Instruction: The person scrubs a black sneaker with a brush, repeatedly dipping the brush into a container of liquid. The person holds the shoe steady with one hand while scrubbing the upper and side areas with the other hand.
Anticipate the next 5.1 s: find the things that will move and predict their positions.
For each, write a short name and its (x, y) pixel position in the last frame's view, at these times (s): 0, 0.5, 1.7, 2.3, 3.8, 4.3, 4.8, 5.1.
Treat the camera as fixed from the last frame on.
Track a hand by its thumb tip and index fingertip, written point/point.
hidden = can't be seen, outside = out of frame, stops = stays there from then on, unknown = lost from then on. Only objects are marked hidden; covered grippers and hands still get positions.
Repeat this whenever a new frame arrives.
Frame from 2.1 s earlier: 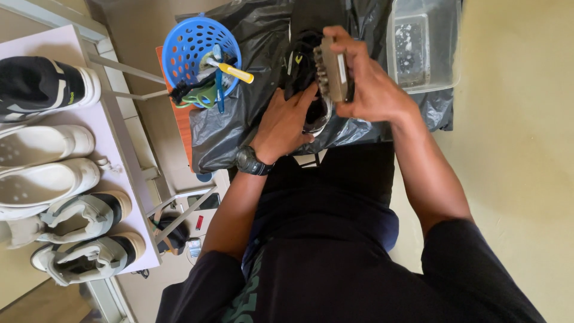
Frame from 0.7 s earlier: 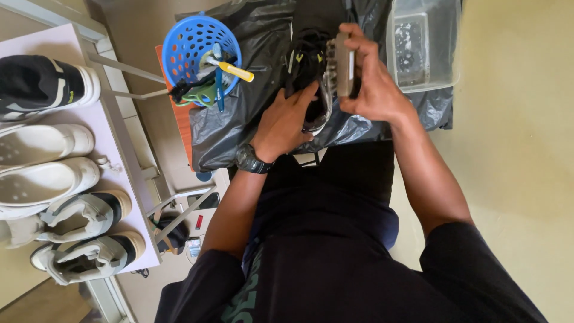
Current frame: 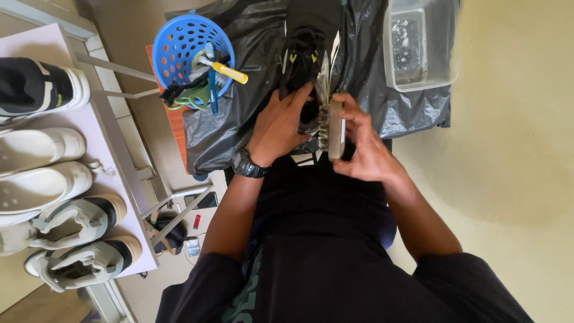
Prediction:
wooden scrub brush: (334, 130) (343, 97) (314, 152) (351, 113) (317, 139) (327, 131) (337, 123) (309, 153)
left hand: (307, 140)/(310, 82) (306, 138)/(315, 86) (298, 129)/(312, 104) (315, 135)/(318, 112) (297, 120)/(319, 107) (295, 119)/(319, 113) (316, 139)/(317, 114) (303, 117)/(316, 116)
right hand: (332, 158)/(340, 115) (336, 128)/(355, 79) (297, 178)/(322, 145) (322, 132)/(370, 103) (296, 159)/(329, 131) (303, 150)/(340, 121) (311, 139)/(354, 108) (288, 178)/(321, 142)

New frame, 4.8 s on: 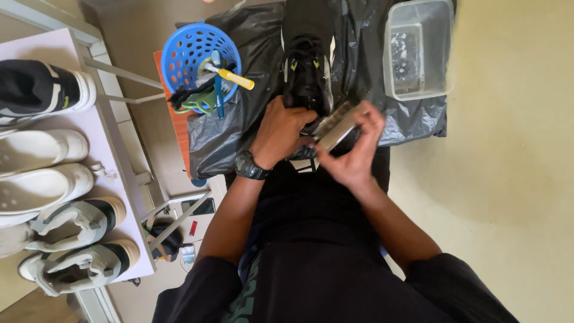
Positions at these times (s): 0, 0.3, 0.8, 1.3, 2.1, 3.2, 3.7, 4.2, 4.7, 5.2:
wooden scrub brush: (338, 128) (311, 157) (343, 122) (337, 129) (340, 120) (339, 120) (340, 121) (318, 147) (357, 107) (319, 156)
left hand: (317, 144)/(318, 120) (305, 122)/(318, 122) (319, 141)/(318, 121) (317, 136)/(319, 121) (319, 138)/(321, 122) (302, 129)/(326, 119) (320, 136)/(318, 120) (306, 131)/(316, 119) (317, 142)/(316, 120) (307, 134)/(318, 115)
right hand: (313, 144)/(355, 114) (289, 182)/(323, 147) (319, 140)/(358, 110) (313, 147)/(352, 116) (317, 142)/(357, 101) (319, 145)/(352, 96) (321, 141)/(355, 101) (299, 172)/(330, 135) (332, 126)/(370, 98) (299, 180)/(328, 145)

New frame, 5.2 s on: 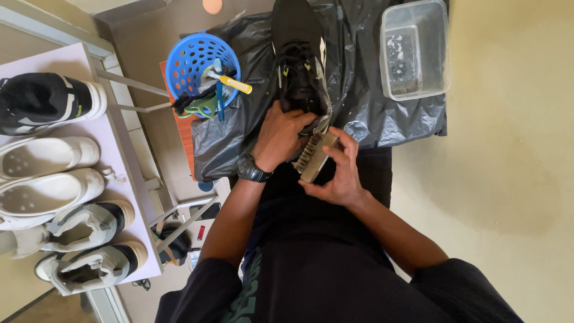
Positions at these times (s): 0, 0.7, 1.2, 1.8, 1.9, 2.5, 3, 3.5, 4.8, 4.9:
wooden scrub brush: (316, 157) (337, 119) (312, 152) (350, 103) (338, 113) (318, 143) (354, 102) (315, 147) (317, 144) (328, 129)
right hand: (298, 182)/(324, 146) (317, 140)/(347, 103) (297, 180)/(319, 143) (329, 123)/(369, 84) (320, 136)/(352, 96) (303, 168)/(322, 129) (330, 121)/(376, 83) (297, 173)/(320, 136) (301, 171)/(324, 130) (310, 154)/(339, 113)

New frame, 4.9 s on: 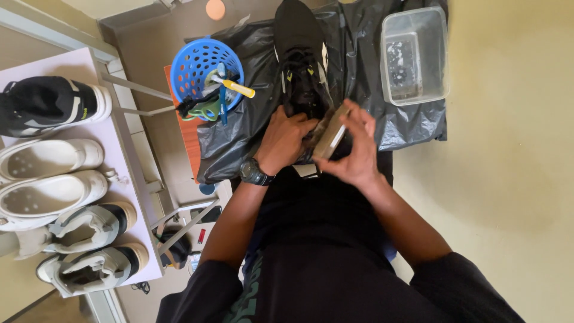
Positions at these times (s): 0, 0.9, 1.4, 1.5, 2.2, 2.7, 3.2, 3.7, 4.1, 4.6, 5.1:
wooden scrub brush: (330, 133) (316, 160) (354, 107) (354, 108) (337, 130) (339, 127) (331, 141) (352, 101) (323, 145) (323, 138) (339, 115)
left hand: (304, 136)/(320, 123) (305, 137)/(320, 123) (322, 141)/(319, 124) (322, 141)/(319, 125) (317, 138)/(319, 126) (320, 139)/(318, 125) (313, 137)/(318, 126) (322, 139)/(318, 123) (308, 136)/(319, 119) (302, 136)/(318, 117) (324, 141)/(319, 125)
right hand: (312, 157)/(341, 116) (298, 188)/(322, 151) (330, 126)/(371, 91) (329, 127)/(371, 92) (317, 157)/(347, 116) (318, 149)/(351, 111) (313, 164)/(338, 127) (332, 124)/(370, 83) (308, 171)/(327, 137) (307, 163)/(329, 126) (317, 139)/(348, 103)

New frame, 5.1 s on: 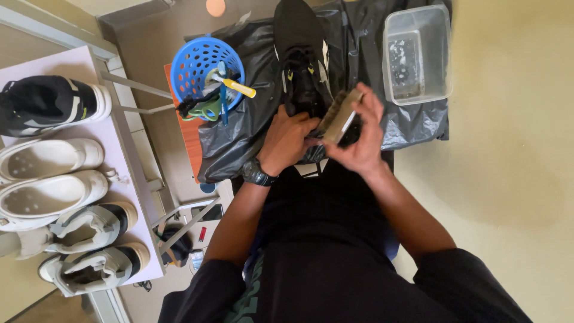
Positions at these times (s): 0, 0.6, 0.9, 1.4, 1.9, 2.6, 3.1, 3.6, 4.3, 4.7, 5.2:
wooden scrub brush: (341, 116) (320, 150) (345, 115) (337, 133) (338, 129) (348, 111) (342, 124) (347, 95) (339, 130) (351, 92) (339, 129)
left hand: (325, 141)/(320, 125) (301, 138)/(323, 121) (324, 138)/(323, 125) (315, 138)/(324, 122) (311, 134)/(324, 120) (331, 133)/(326, 113) (321, 135)/(328, 113) (324, 134)/(330, 111) (318, 138)/(329, 110) (323, 131)/(329, 113) (318, 137)/(326, 113)
right hand: (319, 140)/(351, 103) (305, 178)/(325, 142) (323, 137)/(354, 99) (317, 156)/(343, 117) (321, 154)/(343, 113) (331, 133)/(357, 89) (329, 151)/(349, 100) (334, 118)/(356, 67) (326, 158)/(345, 105) (339, 112)/(362, 60) (328, 155)/(342, 104)

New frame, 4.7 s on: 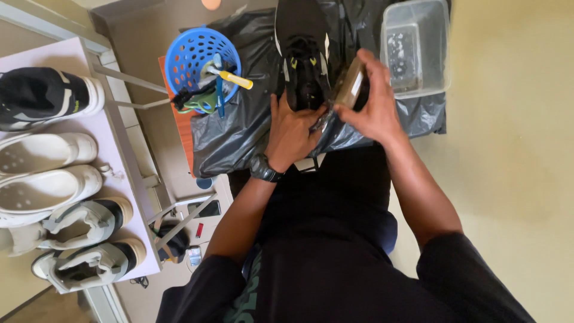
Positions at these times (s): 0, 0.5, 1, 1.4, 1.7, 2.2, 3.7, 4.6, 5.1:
wooden scrub brush: (349, 85) (337, 123) (344, 100) (351, 83) (336, 125) (342, 100) (338, 75) (344, 97) (340, 85)
left hand: (321, 125)/(327, 107) (315, 131)/(324, 106) (319, 128)/(325, 107) (323, 128)/(326, 108) (318, 129)/(325, 105) (320, 128)/(325, 105) (321, 126)/(317, 85) stops
right hand: (337, 106)/(360, 53) (326, 149)/(340, 97) (332, 129)/(350, 69) (339, 112)/(358, 51) (329, 156)/(341, 99) (335, 131)/(348, 67) (335, 108)/(344, 39) (341, 125)/(353, 64) (336, 110)/(350, 52)

